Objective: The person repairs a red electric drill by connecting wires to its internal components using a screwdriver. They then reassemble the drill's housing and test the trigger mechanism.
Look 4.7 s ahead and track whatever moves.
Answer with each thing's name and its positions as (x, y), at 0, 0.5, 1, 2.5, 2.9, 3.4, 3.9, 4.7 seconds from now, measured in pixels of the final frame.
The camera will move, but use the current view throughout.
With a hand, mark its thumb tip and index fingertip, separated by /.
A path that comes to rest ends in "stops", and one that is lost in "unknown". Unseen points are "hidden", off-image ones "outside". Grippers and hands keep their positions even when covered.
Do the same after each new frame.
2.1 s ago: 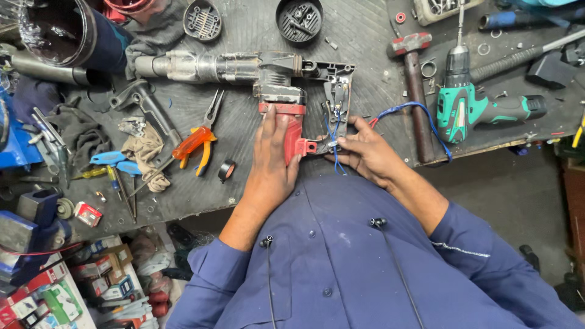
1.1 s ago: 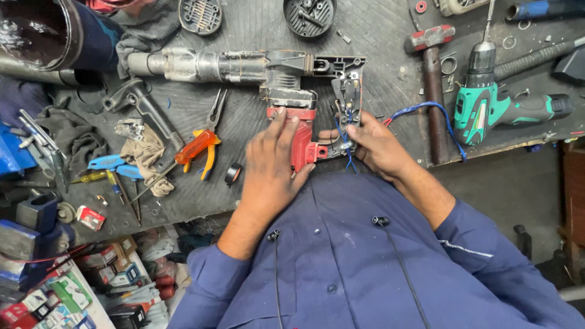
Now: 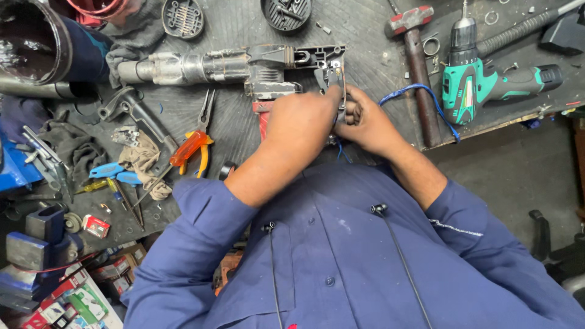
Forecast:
left hand: (327, 111)/(327, 101) (317, 127)/(324, 114) (311, 125)/(307, 120) (320, 140)/(319, 134) (330, 128)/(330, 124) (333, 121)/(334, 115) (320, 151)/(326, 129) (319, 148)/(325, 141)
right hand: (332, 129)/(331, 87) (331, 129)/(337, 75) (331, 128)/(336, 73) (338, 120)/(335, 112) (337, 114)/(333, 103) (341, 126)/(331, 108) (336, 128)/(330, 102) (334, 124)/(331, 99)

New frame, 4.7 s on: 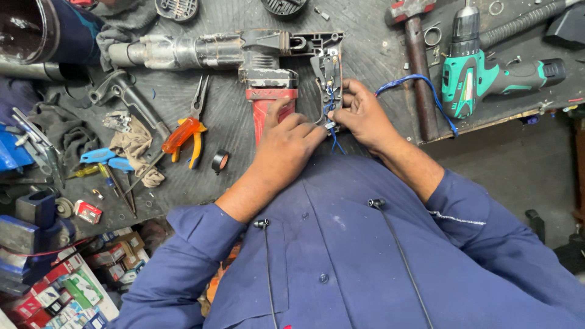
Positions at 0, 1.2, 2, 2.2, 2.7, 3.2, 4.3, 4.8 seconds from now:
red and grey electric hammer drill: (271, 78) (271, 73) (280, 88) (279, 92) (281, 87) (275, 82) (287, 69) (295, 61)
orange-handled screwdriver: (173, 143) (173, 143) (173, 143) (173, 143) (173, 143) (173, 143) (173, 143) (186, 138)
left hand: (314, 138)/(320, 132) (297, 130)/(308, 93) (298, 79)/(288, 27) (298, 61)/(298, 34) (304, 52)/(303, 44) (288, 61)/(302, 38) (103, 81)/(89, 82) (175, 155)/(160, 135)
right hand: (331, 115)/(329, 89) (334, 112)/(328, 90) (332, 114)/(327, 89) (333, 113)/(327, 88) (335, 116)/(330, 90) (334, 119)/(326, 91) (345, 112)/(336, 81) (351, 103)/(350, 84)

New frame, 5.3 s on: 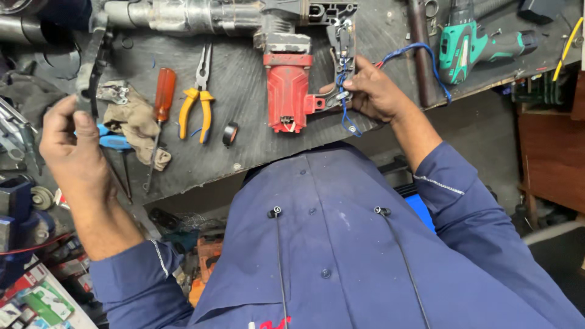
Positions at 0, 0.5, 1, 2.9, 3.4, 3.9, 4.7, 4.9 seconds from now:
red and grey electric hammer drill: (287, 42) (276, 47) (275, 44) (284, 60) (289, 71) (284, 101) (280, 51) (279, 50)
grey plastic handle cover: (91, 62) (261, 103) (334, 49) (333, 57) (334, 57) (336, 57) (340, 51) (338, 49)
left hand: (86, 111)/(82, 102) (267, 129)/(250, 106) (319, 116)/(322, 87) unknown
right hand: (346, 82)/(337, 57) (354, 70)/(327, 62) (369, 51)/(318, 59) (336, 79)/(322, 68) (336, 80)/(324, 68) (332, 107)/(324, 66) (325, 96)/(328, 63) (328, 62)/(320, 62)

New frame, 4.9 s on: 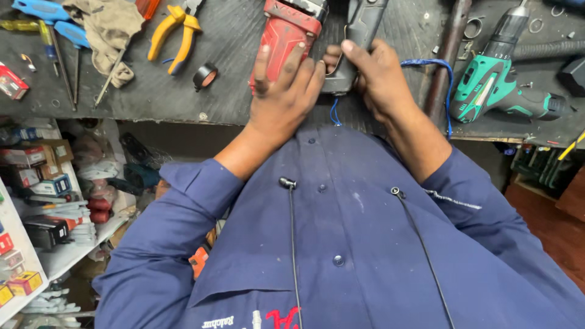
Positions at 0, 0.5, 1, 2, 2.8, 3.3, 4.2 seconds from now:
red and grey electric hammer drill: (295, 7) (293, 4) (292, 5) (283, 21) (288, 50) (314, 26) (306, 29)
grey plastic handle cover: (360, 35) (352, 43) (353, 44) (351, 56) (345, 95) (373, 62) (347, 76)
left hand: (312, 81)/(314, 70) (318, 77)/(316, 67) (319, 75)/(314, 78) (317, 92)/(317, 89) (321, 127)/(327, 109) (332, 109)/(332, 94) (308, 112)/(312, 92)
right hand: (343, 44)/(337, 42) (354, 7)/(339, 1) (355, 11)/(338, 8) (342, 32)/(336, 30) (296, 95)/(313, 74) (347, 53)/(357, 38) (339, 53)/(343, 61)

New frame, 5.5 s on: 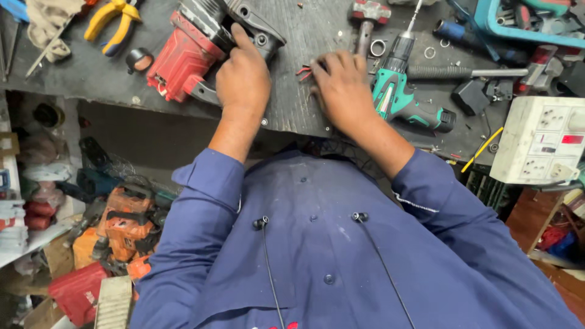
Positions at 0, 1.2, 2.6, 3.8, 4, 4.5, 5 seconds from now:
blue cable with red leads: (309, 70) (526, 168) (510, 166) (508, 157) (510, 158) (508, 155) (498, 99)
left hand: (249, 57)/(228, 24) (259, 58)/(228, 30) (256, 63)/(221, 29) (281, 57)/(245, 47) (280, 55)/(236, 38) (277, 53)/(238, 37) (262, 74)/(239, 35)
right hand: (317, 88)/(315, 61) (571, 130)/(563, 135) (560, 124)/(567, 124) (553, 108)/(562, 105) (552, 111)/(562, 105) (584, 103)/outside (443, 79)/(463, 52)

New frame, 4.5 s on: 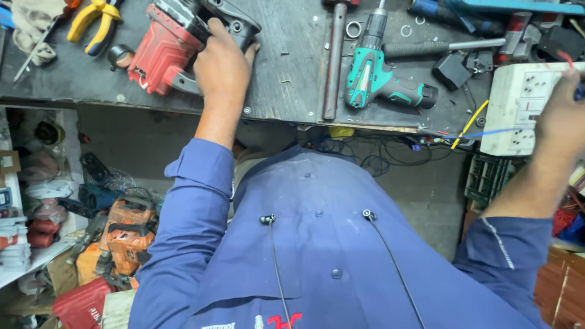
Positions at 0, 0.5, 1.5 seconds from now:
red and grey electric hammer drill: (179, 16) (179, 11) (221, 35)
grey plastic handle cover: (241, 37) (235, 42) (259, 71)
blue cable with red leads: (498, 132) (482, 74) (482, 74)
left hand: (256, 46)/(216, 31) (242, 66)/(215, 27) (74, 64)/(71, 47)
right hand: (567, 68)/(570, 59) (421, 56)/(437, 26) (254, 56)/(250, 49)

